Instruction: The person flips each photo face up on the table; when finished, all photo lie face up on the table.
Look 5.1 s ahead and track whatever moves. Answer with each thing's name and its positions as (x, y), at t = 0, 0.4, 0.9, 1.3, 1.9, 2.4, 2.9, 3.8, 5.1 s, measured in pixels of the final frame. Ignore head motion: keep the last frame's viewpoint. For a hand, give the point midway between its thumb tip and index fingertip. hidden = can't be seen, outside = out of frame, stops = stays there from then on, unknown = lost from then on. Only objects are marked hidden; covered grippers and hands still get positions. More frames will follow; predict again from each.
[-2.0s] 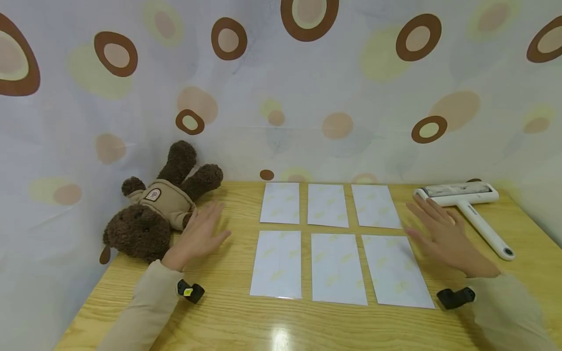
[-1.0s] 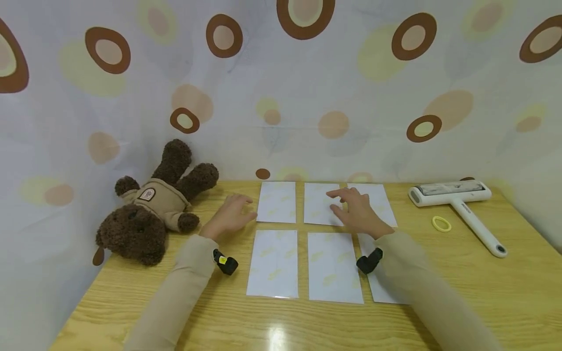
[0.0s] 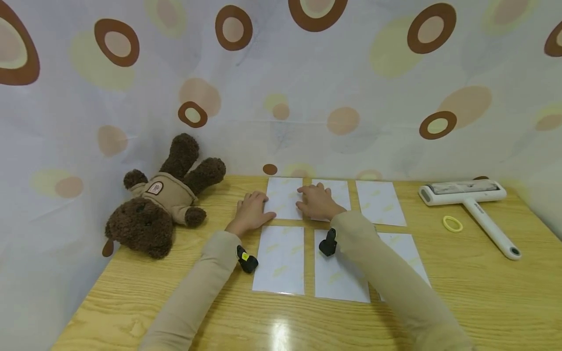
red flower photo: (284, 199) (283, 198) (283, 193) (283, 193) (276, 188) (278, 188) (280, 189) (286, 188) (285, 198)
left hand: (279, 204) (279, 205) (279, 204) (278, 200) (271, 187) (276, 178) (283, 181) (290, 202) (284, 202)
right hand: (302, 196) (300, 193) (300, 184) (300, 187) (291, 188) (290, 176) (298, 171) (302, 185) (306, 200)

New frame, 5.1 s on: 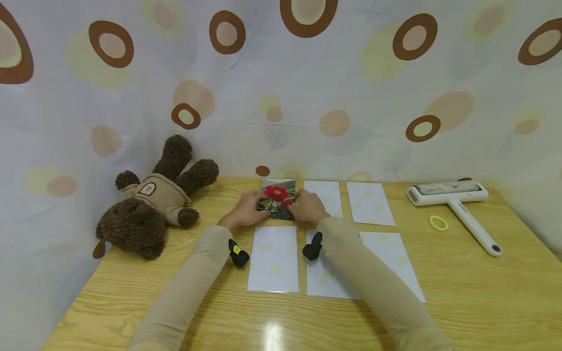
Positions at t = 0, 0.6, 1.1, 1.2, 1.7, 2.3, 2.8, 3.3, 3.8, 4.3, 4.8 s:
pampas grass photo: (324, 200) (324, 200) (324, 200) (324, 200) (322, 199) (323, 197) (320, 191) (318, 190) (319, 191) (322, 195) (323, 199)
left hand: (276, 203) (302, 201) (320, 212) (320, 216) (319, 216) (316, 207) (311, 193) (311, 186) (321, 189) (331, 197) (321, 212)
right hand: (298, 201) (326, 196) (338, 198) (339, 197) (339, 190) (339, 189) (339, 186) (331, 187) (334, 178) (338, 175) (336, 192)

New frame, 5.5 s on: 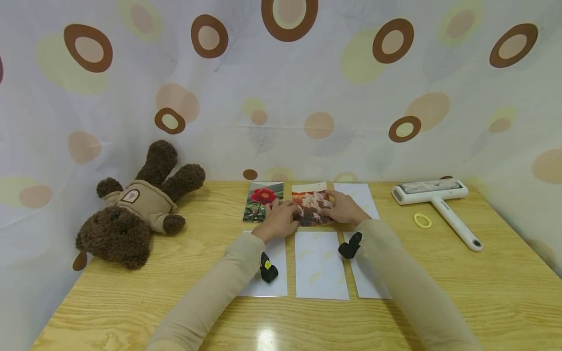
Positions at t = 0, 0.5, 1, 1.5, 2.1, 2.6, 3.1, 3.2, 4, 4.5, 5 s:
desert vehicle photo: (358, 200) (358, 200) (358, 200) (358, 200) (355, 201) (354, 203) (355, 202) (356, 201) (364, 192) (362, 190) (358, 186)
left hand: (306, 217) (305, 213) (314, 210) (352, 221) (353, 224) (354, 225) (353, 224) (354, 224) (346, 196) (354, 191) (357, 190)
right hand: (326, 199) (324, 200) (344, 197) (364, 201) (367, 206) (363, 208) (365, 208) (366, 208) (371, 189) (367, 192) (364, 187)

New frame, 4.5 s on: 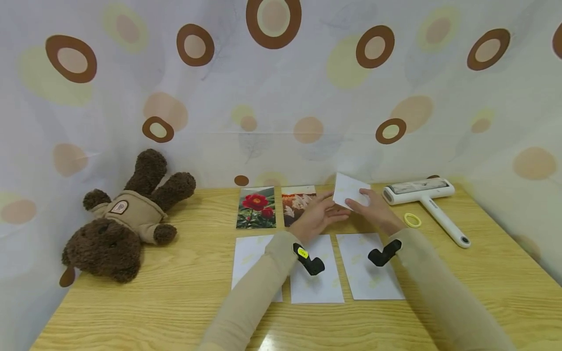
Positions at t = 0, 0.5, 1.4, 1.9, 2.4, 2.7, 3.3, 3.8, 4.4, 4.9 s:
desert vehicle photo: (351, 192) (347, 188) (352, 189) (351, 195) (351, 205) (348, 206) (341, 205) stops
left hand: (344, 194) (348, 193) (357, 201) (355, 211) (350, 220) (349, 222) (346, 216) (339, 219) (307, 227) (268, 237)
right hand: (357, 194) (354, 189) (370, 176) (367, 187) (369, 204) (364, 208) (358, 208) (362, 208) (336, 216) (296, 235)

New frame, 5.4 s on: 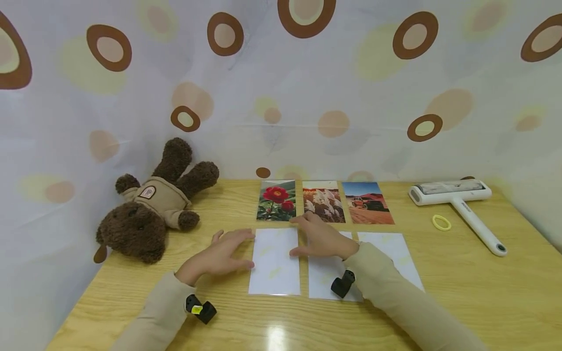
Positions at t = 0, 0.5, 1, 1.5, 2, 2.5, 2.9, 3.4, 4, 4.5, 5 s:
autumn maple leaves photo: (276, 261) (277, 258) (275, 257) (263, 250) (265, 251) (271, 252) (273, 255) stops
left hand: (263, 246) (264, 253) (265, 244) (265, 228) (273, 237) (280, 250) (279, 256) (279, 260) (275, 256) (280, 248) (310, 257)
right hand: (295, 235) (293, 236) (293, 246) (282, 240) (277, 224) (282, 234) (287, 237) (292, 246) (290, 245) (304, 240) (331, 243)

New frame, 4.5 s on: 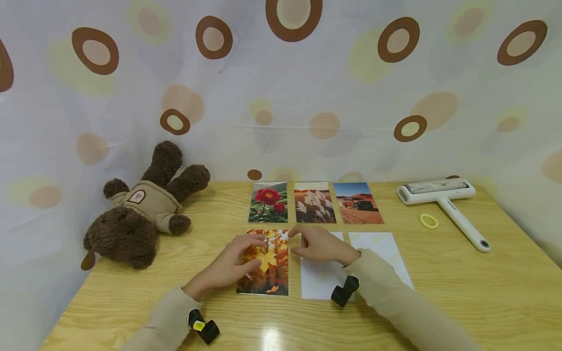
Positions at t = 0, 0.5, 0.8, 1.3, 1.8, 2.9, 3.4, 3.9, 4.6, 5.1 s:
left hand: (272, 250) (302, 258) (316, 264) (317, 271) (311, 246) (323, 232) (336, 244) (333, 264) (326, 270) (320, 266)
right hand: (296, 241) (323, 243) (332, 246) (332, 247) (331, 246) (326, 223) (334, 221) (343, 236) (336, 242) (331, 240)

